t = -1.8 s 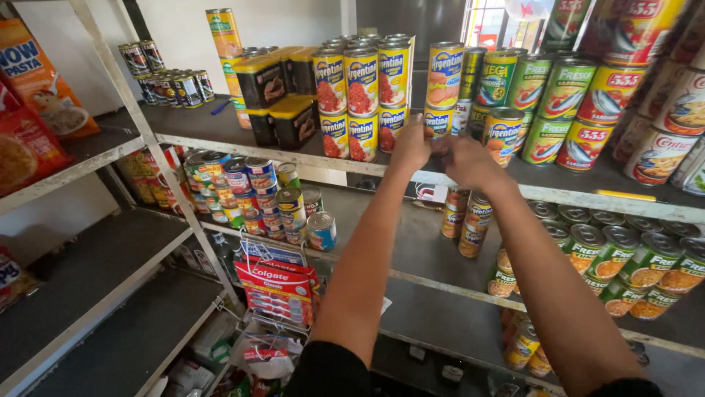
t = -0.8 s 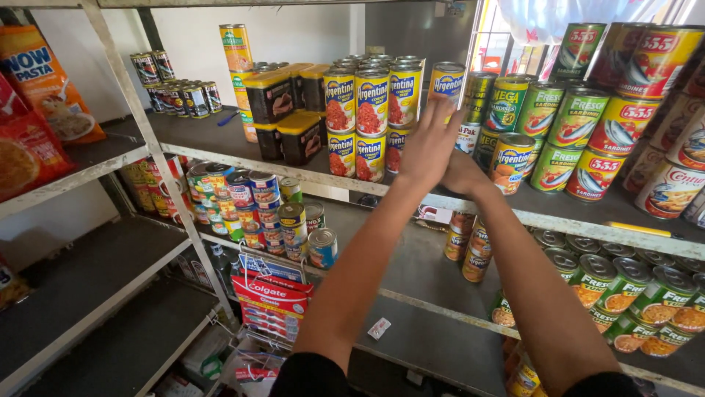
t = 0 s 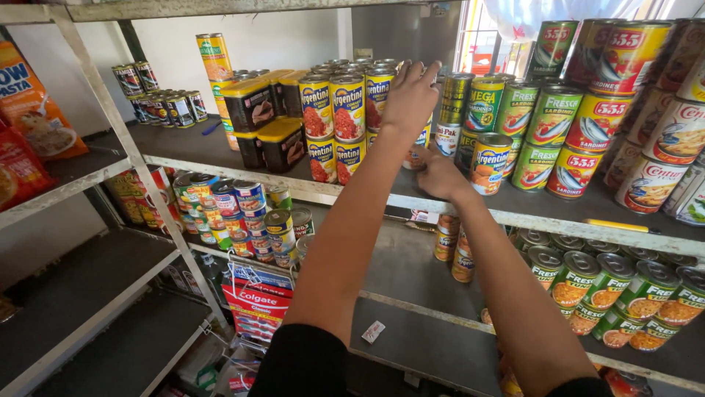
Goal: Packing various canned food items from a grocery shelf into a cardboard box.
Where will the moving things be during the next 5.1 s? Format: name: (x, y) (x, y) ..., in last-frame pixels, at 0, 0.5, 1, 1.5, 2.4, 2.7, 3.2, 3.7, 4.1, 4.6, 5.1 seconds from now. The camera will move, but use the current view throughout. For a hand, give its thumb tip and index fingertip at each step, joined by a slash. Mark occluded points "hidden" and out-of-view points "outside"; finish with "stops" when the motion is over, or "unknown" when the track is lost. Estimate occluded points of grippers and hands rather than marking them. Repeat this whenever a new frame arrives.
Argentina meat loaf can: (431, 97) (429, 88) (432, 104) (438, 104) (441, 114) (407, 94) stops
Argentina meat loaf can: (420, 144) (419, 145) (417, 147) (421, 148) (419, 152) (408, 135) stops
left hand: (429, 93)/(430, 91) (424, 99)/(434, 90) (427, 74)/(427, 69) (428, 71)/(430, 66) (439, 86)/(446, 71) (436, 156)/(434, 135) (442, 160)/(420, 141) (445, 181)/(458, 149) (622, 301)/(642, 281) outside outside
right hand: (423, 177)/(412, 145) (421, 178)/(407, 145) (422, 180)/(407, 148) (424, 183)/(408, 148) (419, 184)/(406, 149) (414, 182)/(414, 169) (416, 171)/(408, 152) (450, 186)/(450, 148) (623, 307)/(623, 280) outside outside

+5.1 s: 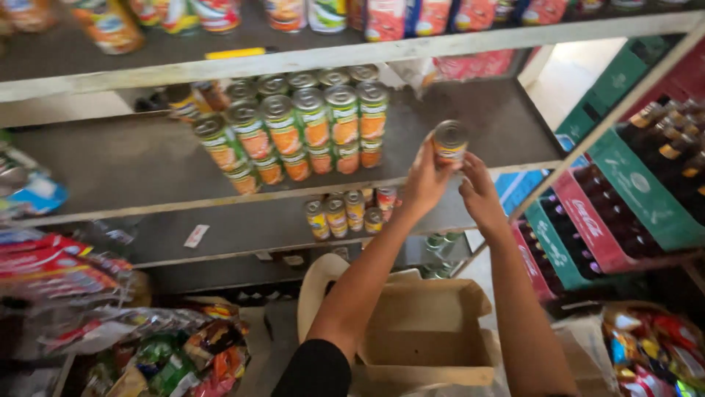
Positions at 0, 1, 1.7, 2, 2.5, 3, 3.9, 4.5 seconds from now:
Argentina meat loaf can: (108, 24) outside (104, 24) (113, 29) (88, 16) outside outside outside
Argentina meat loaf can: (448, 146) outside outside outside outside outside outside outside
Argentina meat loaf can: hidden (98, 124) (98, 124) (98, 124) (98, 124) (98, 124) (98, 124) (151, 108)
left hand: (460, 161)/(435, 129) outside outside (109, 8)/outside (125, 14)/outside (78, 11)/outside (84, 38)/outside (112, 119)/(76, 94)
right hand: (460, 186)/(466, 154) outside outside outside (105, 32)/(113, 17) (116, 48)/(117, 41) (104, 53)/(105, 32) (116, 115)/(96, 117)

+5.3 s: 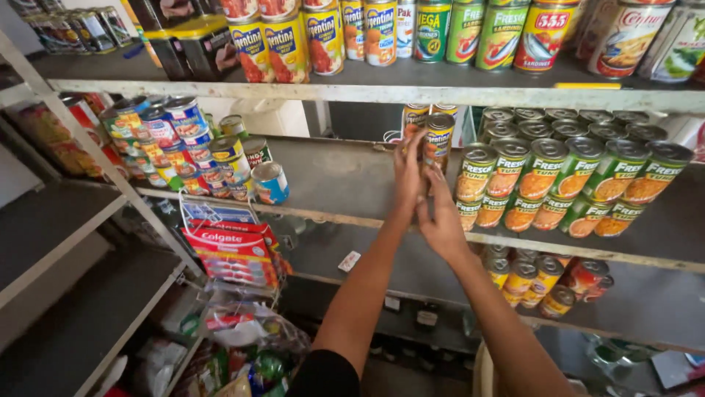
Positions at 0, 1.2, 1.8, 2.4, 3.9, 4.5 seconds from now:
Argentina meat loaf can: (438, 137) (412, 147) (406, 48) (393, 55) stops
Argentina meat loaf can: (381, 154) (381, 154) (381, 154) hidden (427, 196) (413, 212)
Argentina meat loaf can: (414, 119) (414, 119) (414, 119) (414, 119) (407, 151) (389, 171)
Argentina meat loaf can: (359, 136) (359, 136) (359, 136) hidden (405, 186) (391, 213)
left hand: (428, 159)/(422, 131) (413, 159)/(385, 135) (398, 78)/(381, 36) (401, 190)/(391, 161) (418, 168)/(412, 160) (401, 191)/(389, 177)
right hand: (421, 198)/(430, 171) (402, 168)/(433, 125) (403, 64)/(419, 20) (413, 181)/(404, 157) (415, 203)/(445, 182) (402, 221)/(437, 192)

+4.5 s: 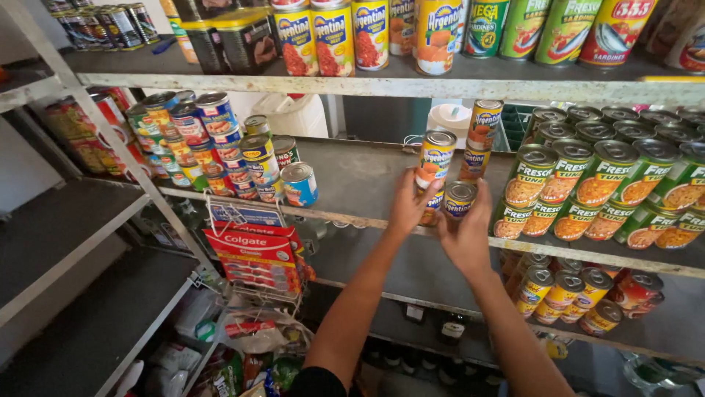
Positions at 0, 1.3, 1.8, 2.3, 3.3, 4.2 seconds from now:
Argentina meat loaf can: (436, 36) (438, 25) (435, 28) (426, 23) (414, 28) (396, 49)
Argentina meat loaf can: (457, 203) (453, 185) stops
Argentina meat loaf can: (434, 159) outside outside outside outside hidden
Argentina meat loaf can: (431, 205) (425, 183) stops
left hand: (438, 182)/(424, 169) (452, 30)/outside (450, 30)/(407, 0) (423, 24)/outside outside (433, 198)/(399, 162)
right hand: (441, 214)/(482, 182) outside outside (426, 43)/(434, 26) (403, 50)/(420, 29) (442, 189)/(439, 170)

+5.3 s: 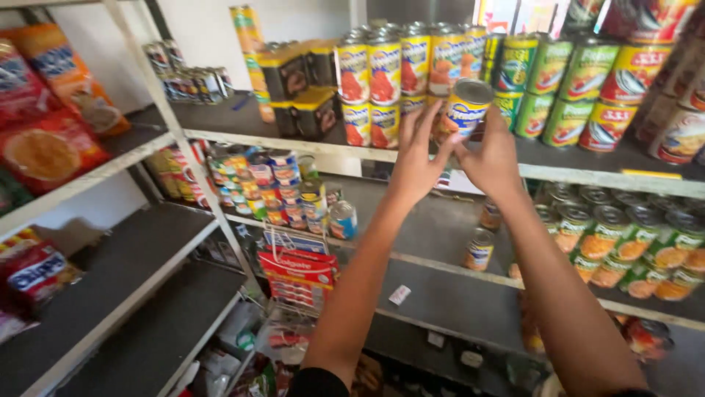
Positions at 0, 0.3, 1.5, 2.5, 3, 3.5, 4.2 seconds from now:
Argentina meat loaf can: (478, 249) (478, 249) (459, 248) (422, 68) (417, 50) stops
Argentina meat loaf can: (463, 112) (424, 112) (398, 151) (414, 117) (406, 122) stops
left hand: (462, 142)/(441, 100) (423, 153)/(417, 136) (457, 264)/(446, 243) (440, 160)/(435, 134) (438, 165)/(436, 141) (506, 267)/(512, 253) outside
right hand: (450, 141)/(473, 112) (418, 138)/(451, 96) (467, 287)/(471, 251) (421, 79)/(449, 39) (427, 90)/(454, 43) (542, 238)/(550, 214) outside

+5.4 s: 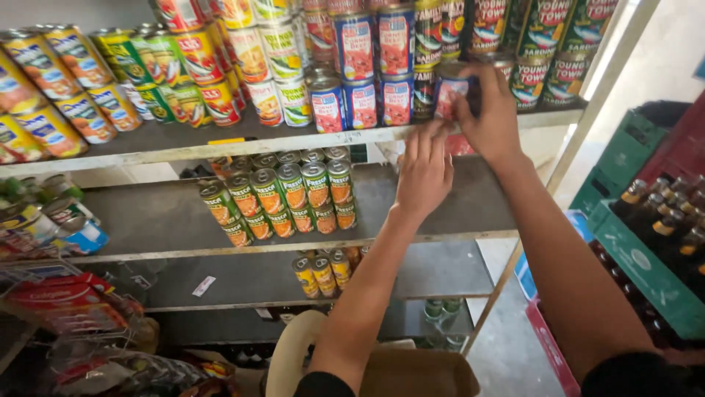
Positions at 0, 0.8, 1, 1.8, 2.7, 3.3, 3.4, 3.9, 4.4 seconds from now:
blue and pink can: (452, 94) (413, 346) (404, 348) (380, 341) outside stops
blue and pink can: (355, 47) (355, 47) (355, 47) (355, 47) (355, 47) (321, 22) (327, 39) (392, 315) (405, 354)
left hand: (447, 159)/(445, 124) (398, 352)/(402, 348) (400, 364)/(393, 350) (396, 359)/(388, 342) (346, 102)/(324, 67) (337, 38)/(293, 8) (340, 59)/(297, 28) (397, 329)/(390, 300) (387, 383)/(382, 356)
right hand: (462, 99)/(468, 74) (408, 346)/(416, 331) (399, 350)/(409, 339) (397, 359)/(394, 345) (365, 113)/(355, 86) (393, 101)/(382, 73) (403, 118)/(400, 88) (397, 331)/(403, 300) (403, 362)/(412, 344)

